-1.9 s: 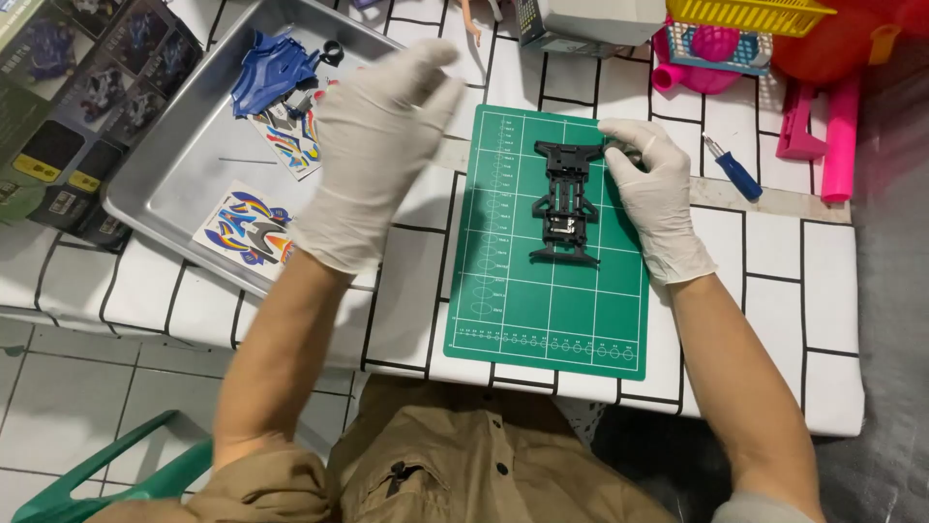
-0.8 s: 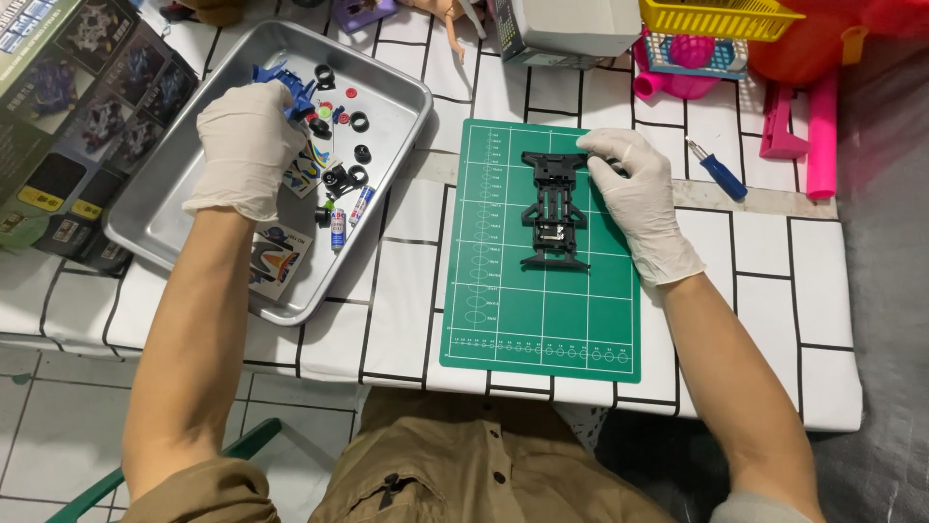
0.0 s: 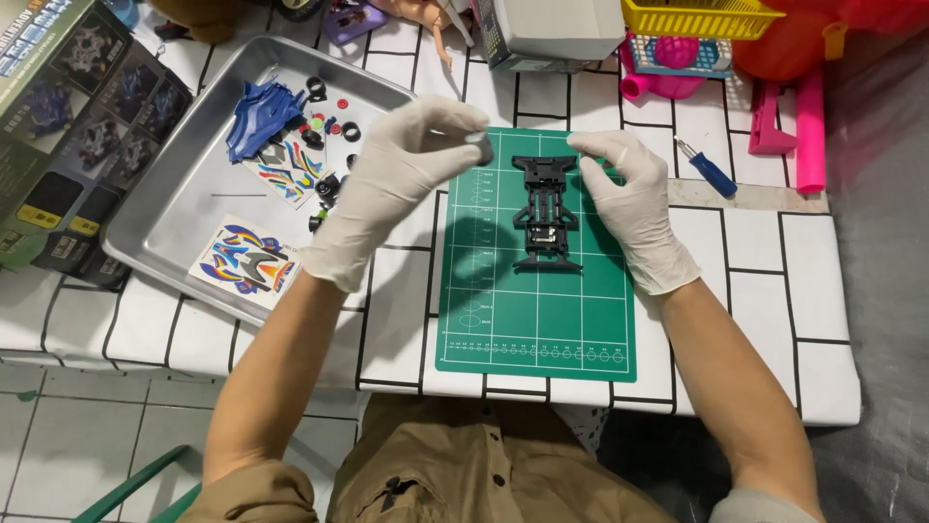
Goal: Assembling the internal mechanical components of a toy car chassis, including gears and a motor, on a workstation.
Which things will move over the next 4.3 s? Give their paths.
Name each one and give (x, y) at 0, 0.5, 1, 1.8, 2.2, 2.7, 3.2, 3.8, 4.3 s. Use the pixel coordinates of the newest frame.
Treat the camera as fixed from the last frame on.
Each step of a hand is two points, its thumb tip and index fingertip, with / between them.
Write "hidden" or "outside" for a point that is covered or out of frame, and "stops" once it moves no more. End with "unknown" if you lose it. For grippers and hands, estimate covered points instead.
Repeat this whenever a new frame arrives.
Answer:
small silver and blue motor: (480, 148) (550, 175) (556, 171) (573, 153) (571, 155) stops
blue car body shell: (264, 118) (264, 118) (264, 118) (270, 107) (199, 89) (234, 165) (206, 172) (161, 145) (181, 173)
colourful striped sticker sheet: (287, 167) (287, 167) (287, 167) (287, 167) (287, 167) (287, 167) (287, 167) (248, 181) hidden
blue and white battery: (333, 237) (333, 237) (333, 237) (333, 237) (333, 237) (333, 237) (329, 224) (341, 199) (341, 199)
blue and white battery: (356, 213) (356, 213) (356, 213) (356, 213) (356, 213) (356, 213) (329, 184) (325, 218) (325, 218)
left hand: (483, 154)/(476, 130) (562, 181)/(549, 154) (560, 185)/(546, 153) (268, 139)/(261, 106) (193, 110)/(191, 95) (248, 203)/(222, 158) (326, 228)/(331, 175) (251, 149)/(246, 116) (301, 172)/(312, 164)
right hand: (587, 157)/(571, 140) (531, 194)/(549, 152) (548, 178)/(553, 156) (573, 161)/(573, 144) (570, 163)/(569, 143) (567, 164)/(566, 146) stops

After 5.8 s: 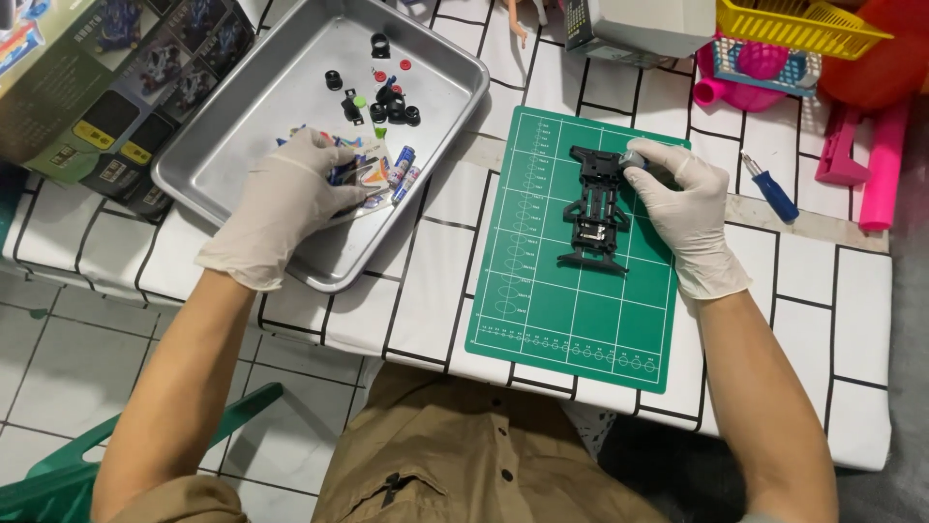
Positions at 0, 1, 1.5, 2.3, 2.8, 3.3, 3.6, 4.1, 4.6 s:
small silver and blue motor: (633, 158) (631, 161) (620, 173) (601, 158) (597, 182) (601, 187) (620, 175) (611, 181) (613, 183)
blue car body shell: (322, 153) (296, 130) stops
colourful flame sticker sheet: (360, 180) (346, 196) stops
left hand: (359, 195)/(352, 159) (554, 211)/(571, 175) (619, 189)/(627, 155) (614, 168)/(611, 140) (615, 199)/(609, 165) (613, 197)/(620, 151) (613, 195)/(616, 137) (609, 184)/(620, 156) (601, 187)/(618, 155)
right hand: (624, 168)/(631, 142) (622, 171)/(633, 145) (609, 179)/(619, 156) (627, 171)/(626, 153) (590, 200)/(605, 167) (593, 197)/(605, 160) (617, 188)/(623, 154) (598, 200)/(614, 160) (605, 195)/(616, 164)

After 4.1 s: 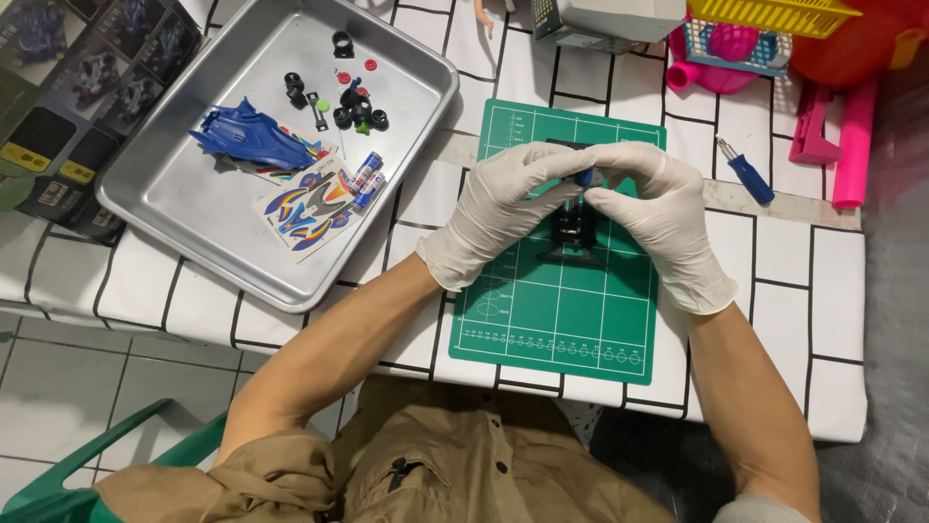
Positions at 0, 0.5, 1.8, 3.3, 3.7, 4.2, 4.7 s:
black toy car chassis: (575, 215) (575, 215) (579, 208) stops
small silver and blue motor: (585, 177) (588, 179) (585, 205) (574, 225) stops
left hand: (583, 181)/(592, 152) (576, 184)/(591, 151) (566, 179)/(589, 143) (570, 220)/(573, 204) (571, 220)/(572, 205) (574, 220)/(577, 199) (576, 216)/(574, 170)
right hand: (573, 196)/(587, 155) (579, 191)/(589, 160) (592, 217)/(588, 191) (582, 231)/(580, 223) (588, 223)/(585, 220) (586, 226)/(589, 221) (610, 202)/(610, 192)

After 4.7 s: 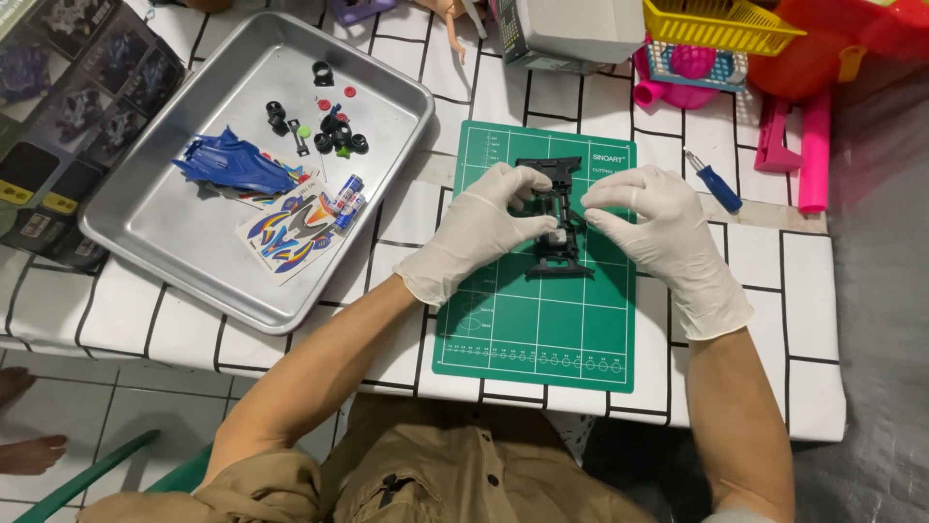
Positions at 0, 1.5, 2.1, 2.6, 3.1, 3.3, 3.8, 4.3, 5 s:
narrow black plastic clip: (298, 138) (298, 138) (298, 138) (298, 138) (289, 133) (286, 131) (275, 124) (256, 138) (300, 124)
left hand: (553, 228)/(548, 185) (553, 239)/(549, 204) (527, 196)/(539, 167) (299, 158)/(295, 137) (299, 148)/(303, 151) (292, 133)/(302, 133) (297, 133)/(297, 125) (286, 131)/(279, 133) (294, 139)/(293, 114)
right hand: (585, 213)/(584, 205) (554, 238)/(554, 229) (592, 203)/(590, 155) (598, 199)/(593, 154) (603, 195)/(599, 157) (603, 196)/(596, 161) (578, 223)/(575, 198) stops

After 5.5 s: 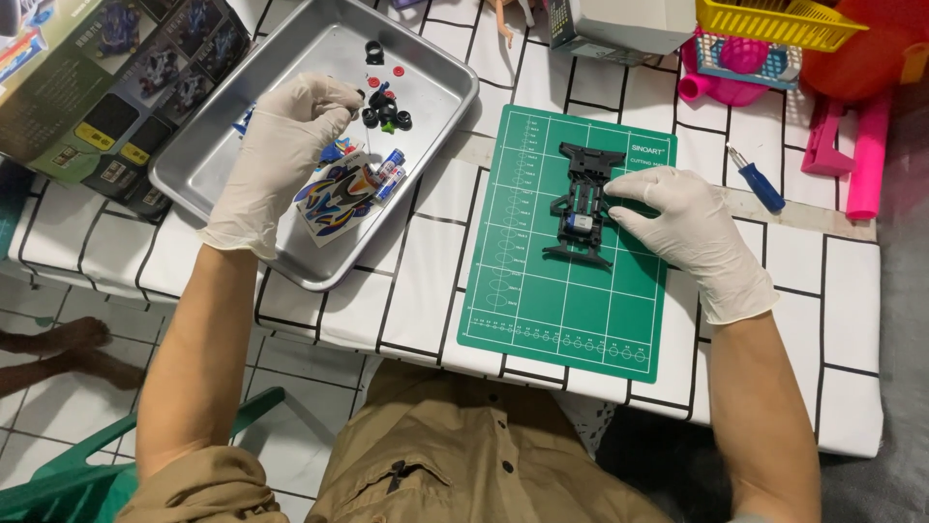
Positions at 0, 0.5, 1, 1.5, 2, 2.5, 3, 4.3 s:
blue car body shell: (247, 123) (247, 123) (247, 123) (272, 131) (276, 117) (290, 121) stops
narrow black plastic clip: (356, 100) (353, 123) (321, 133) hidden hidden hidden hidden (334, 146)
thin metal axle: (367, 141) (367, 141) (367, 141) (367, 141) (367, 141) hidden hidden (616, 190)
left hand: (351, 112)/(355, 101) (354, 142)/(347, 97) (341, 156)/(330, 114) (314, 158)/(324, 141) (357, 188)/(354, 159) (372, 161)/(351, 145) (359, 138)/(336, 112) (607, 205)/(594, 190)
right hand: (613, 213)/(607, 191) (613, 214)/(608, 191) (613, 214)/(606, 193) (613, 212)/(606, 194) (613, 213)/(603, 192) (611, 215)/(604, 194) (609, 219)/(604, 196) (616, 187)/(624, 180)

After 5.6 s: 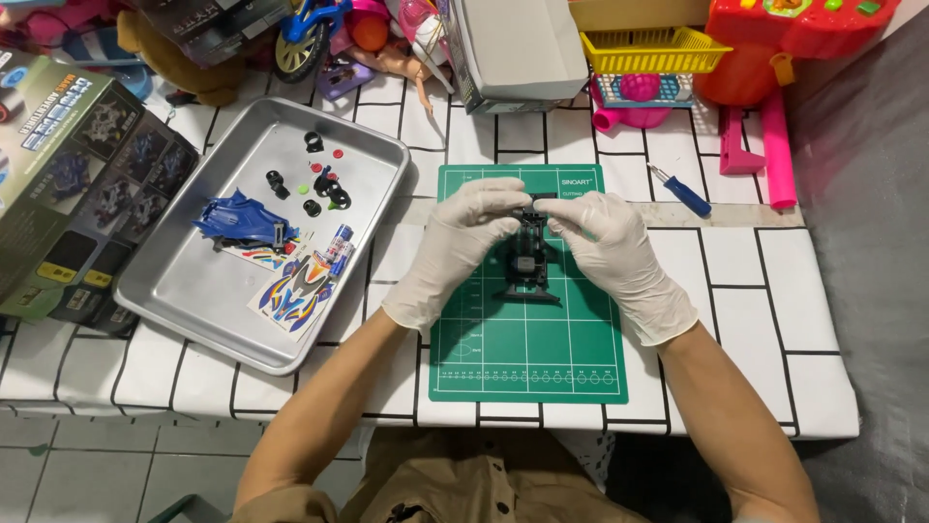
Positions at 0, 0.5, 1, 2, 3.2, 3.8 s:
thin metal axle: (528, 212) (527, 229) stops
left hand: (524, 224)/(525, 192) (523, 237)/(522, 207) stops
right hand: (551, 216)/(540, 206) (535, 231)/(529, 229) (537, 234)/(530, 231) (541, 245)/(524, 248) (539, 230)/(523, 226) (538, 235)/(524, 227)

